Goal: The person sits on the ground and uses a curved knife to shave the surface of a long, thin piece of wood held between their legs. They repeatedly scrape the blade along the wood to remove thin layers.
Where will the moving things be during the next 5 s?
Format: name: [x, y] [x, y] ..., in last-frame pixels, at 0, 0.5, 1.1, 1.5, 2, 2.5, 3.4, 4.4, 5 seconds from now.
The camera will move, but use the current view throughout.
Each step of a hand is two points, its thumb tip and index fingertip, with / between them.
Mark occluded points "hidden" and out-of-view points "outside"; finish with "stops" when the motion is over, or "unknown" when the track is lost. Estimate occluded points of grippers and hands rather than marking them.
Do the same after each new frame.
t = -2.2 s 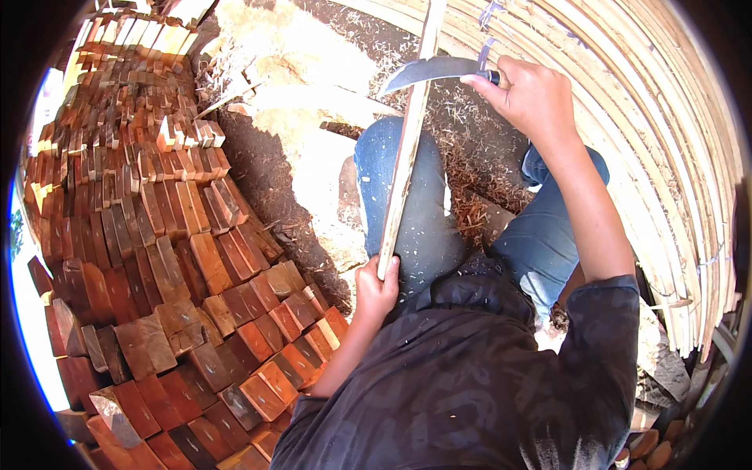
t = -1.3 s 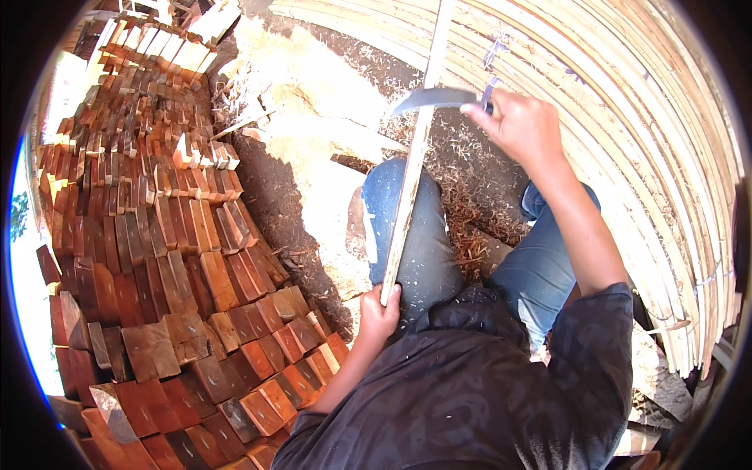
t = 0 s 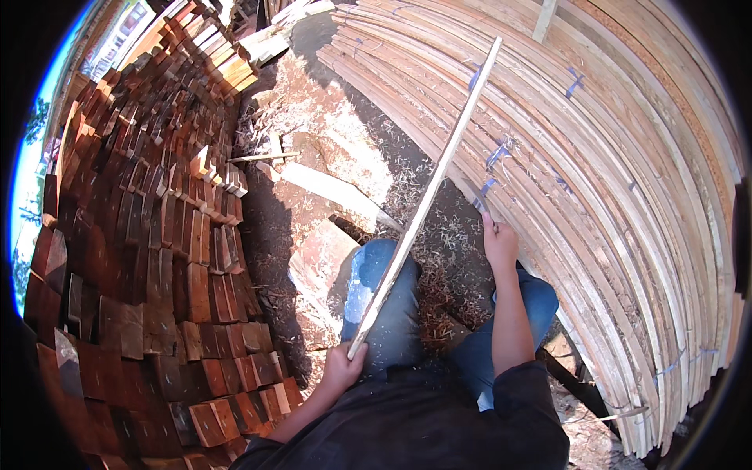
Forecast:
curved steel knife: [483, 207] [492, 210] [431, 256] [435, 249] [451, 237] [437, 245] [402, 271] [409, 261] [425, 246]
long thin wood strip with bark: [430, 195] [428, 213] [422, 226] [423, 230] [426, 227] [421, 220] [406, 208] [413, 205] [425, 215]
right hand: [483, 215]/[488, 237] [491, 217]/[495, 241] [436, 264]/[466, 261] [436, 256]/[467, 244] [454, 243]/[476, 236] [441, 257]/[455, 254] [423, 273]/[431, 271] [428, 265]/[432, 261] [449, 235]/[454, 241]

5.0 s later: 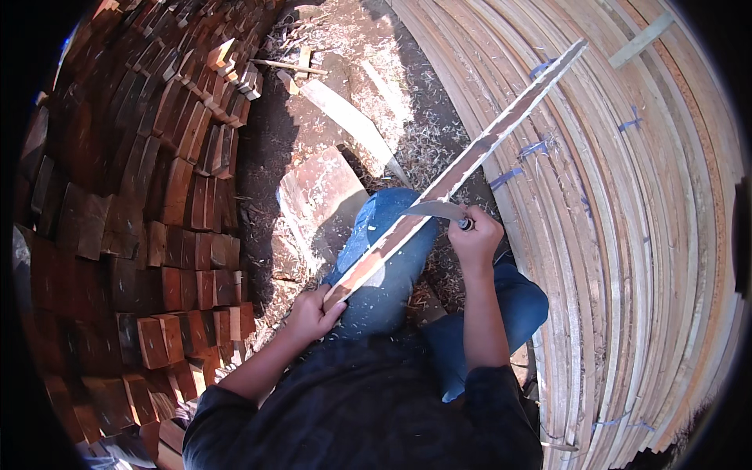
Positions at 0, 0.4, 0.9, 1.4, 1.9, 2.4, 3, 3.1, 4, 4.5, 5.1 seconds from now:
curved steel knife: [442, 209] [480, 224] [449, 206] [457, 222] [582, 187] [561, 174] [526, 211] [498, 244] [455, 214] [460, 212] [531, 186]
long thin wood strip with bark: [451, 177] [456, 182] [457, 184] [459, 186] [456, 183] [458, 183] [455, 197] [456, 200] [458, 196] [466, 199] [468, 199]
left hand: [342, 304]/[332, 299] [345, 305]/[335, 299] [344, 308]/[333, 300] [344, 309]/[334, 301] [342, 308]/[331, 300] [342, 309]/[329, 302] [344, 311]/[332, 304] [345, 311]/[334, 304] [350, 312]/[342, 315] stops
right hand: [471, 207]/[474, 216] [480, 226]/[481, 227] [458, 212]/[465, 215] [466, 226]/[471, 226] [547, 192]/[545, 211] [526, 186]/[526, 202] [502, 228]/[508, 240] [486, 241]/[494, 250] [465, 227]/[493, 241] [463, 227]/[487, 238] [530, 205]/[538, 214]

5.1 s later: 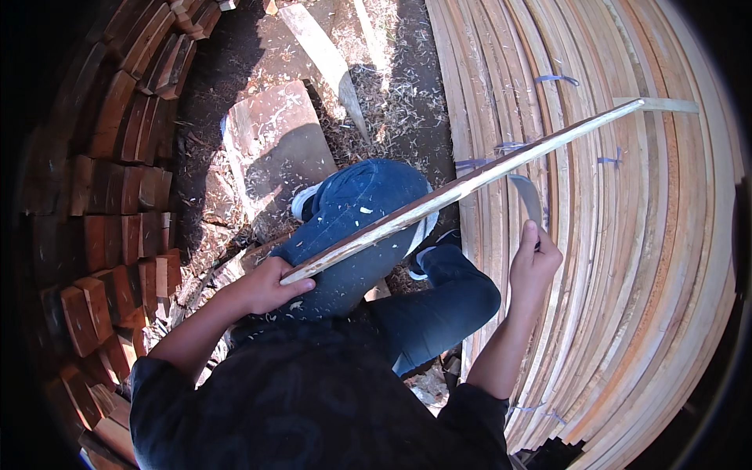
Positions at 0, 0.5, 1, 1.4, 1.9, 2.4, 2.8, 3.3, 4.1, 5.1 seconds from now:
curved steel knife: [530, 200] [463, 229] [580, 231] [467, 218] [605, 213] [473, 190] [445, 198] [496, 186] [445, 290] [422, 299]
long thin wood strip with bark: [458, 188] [461, 208] [464, 211] [458, 193] [457, 187] [453, 172] [455, 174] [458, 180] [439, 200] [398, 207]
left hand: [314, 286]/[294, 292] [319, 295]/[289, 292] [316, 293]/[290, 288] [310, 289]/[288, 289] [308, 286]/[287, 290] [307, 279]/[280, 287] [305, 283]/[278, 288] [311, 283]/[281, 292] [317, 291]/[289, 290] [336, 274]/[320, 238]
right hand: [527, 219]/[526, 225] [471, 248]/[493, 264] [576, 245]/[566, 259] [470, 236]/[489, 255] [597, 226]/[576, 252] [480, 207]/[501, 225] [454, 220]/[478, 238] [500, 212]/[512, 228] [437, 299]/[414, 318] [415, 314]/[408, 338]

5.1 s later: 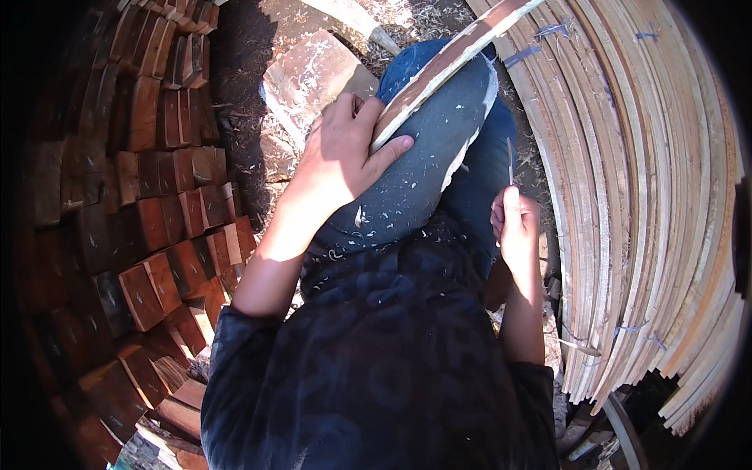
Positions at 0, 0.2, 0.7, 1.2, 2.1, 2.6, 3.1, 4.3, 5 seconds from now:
curved steel knife: [511, 168] [497, 166] [490, 158] [496, 103] [501, 93] [620, 109] [585, 66] [488, 118] [527, 82]
long thin wood strip with bark: [452, 56] [426, 83] [419, 96] [443, 110] [464, 109] [468, 91] [486, 95] stops
left hand: [407, 142]/[381, 113] [365, 185]/[350, 131] [336, 213]/[319, 199] [365, 206]/[353, 201] [384, 207]/[361, 202] [384, 204]/[361, 204] [390, 201]/[366, 200] [406, 197]/[377, 194] [403, 196]/[376, 195]
right hand: [508, 184]/[506, 222] [493, 182]/[492, 218] [492, 184]/[498, 214] [505, 131]/[531, 146] [516, 119]/[539, 142] [620, 130]/[612, 163] [590, 84]/[597, 120] [503, 134]/[528, 147] [535, 101]/[559, 119]

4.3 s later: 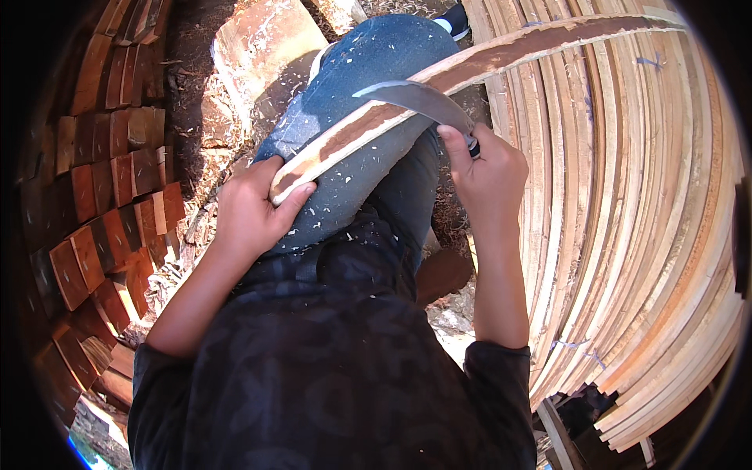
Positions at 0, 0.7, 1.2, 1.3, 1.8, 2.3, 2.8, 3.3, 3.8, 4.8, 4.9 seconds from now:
curved steel knife: [430, 103] [490, 69] [576, 126] [508, 131] [457, 86] [640, 147] [519, 74] [627, 131] [659, 145] [505, 151] [471, 146]
long thin wood strip with bark: [444, 78] [437, 75] [432, 73] [437, 82] [427, 81] [440, 88] [446, 79] [453, 81] [454, 76] [441, 81] [439, 80]
left hand: [312, 186]/[283, 179] [308, 185]/[282, 180] [296, 182]/[279, 181] [299, 182]/[283, 182] [288, 173]/[270, 186] [304, 175]/[274, 191] [317, 167]/[308, 173] [319, 168]/[288, 187] [308, 160]/[276, 184] [313, 142]/[269, 187] [313, 142]/[269, 186]
right hand: [443, 125]/[475, 145] [495, 93]/[523, 119] [569, 150]/[555, 184] [500, 155]/[484, 183] [465, 119]/[483, 148] [632, 162]/[610, 193] [517, 100]/[534, 125] [617, 152]/[597, 191] [653, 156]/[635, 183] [498, 170]/[471, 196] [460, 165]/[434, 197]

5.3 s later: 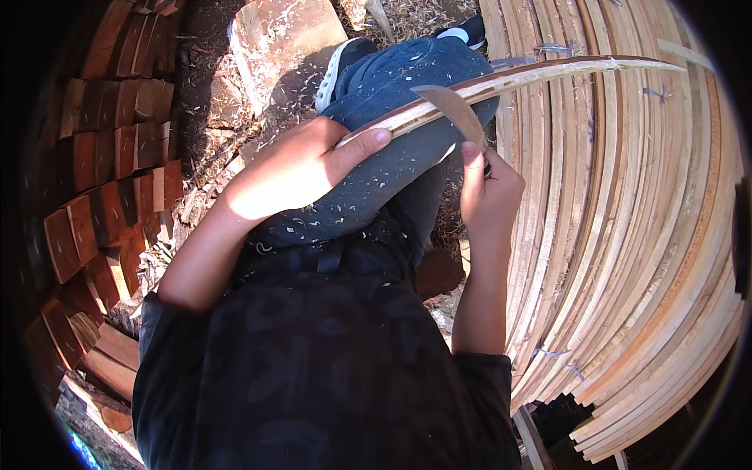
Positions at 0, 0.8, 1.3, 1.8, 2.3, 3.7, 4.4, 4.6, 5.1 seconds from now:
curved steel knife: [458, 113] [548, 78] [525, 97] [531, 81] [496, 77] [488, 85] [551, 77] [458, 86] [471, 85]
long thin wood strip with bark: [472, 90] [478, 94] [474, 113] [416, 130] [398, 116] [413, 107] [428, 105] [417, 101] [423, 101]
left hand: [381, 133]/[346, 173] [399, 148]/[369, 166] [407, 171]/[348, 171] [255, 261]/[232, 216] [241, 251]/[225, 243] [283, 235]/[268, 228] stops
right hand: [457, 143]/[470, 168] [543, 104]/[544, 133] [482, 109]/[479, 133] [475, 93]/[474, 109] [479, 108]/[466, 144] [495, 115]/[522, 136] [546, 102]/[546, 142] [470, 115]/[490, 143] [484, 115]/[500, 149]

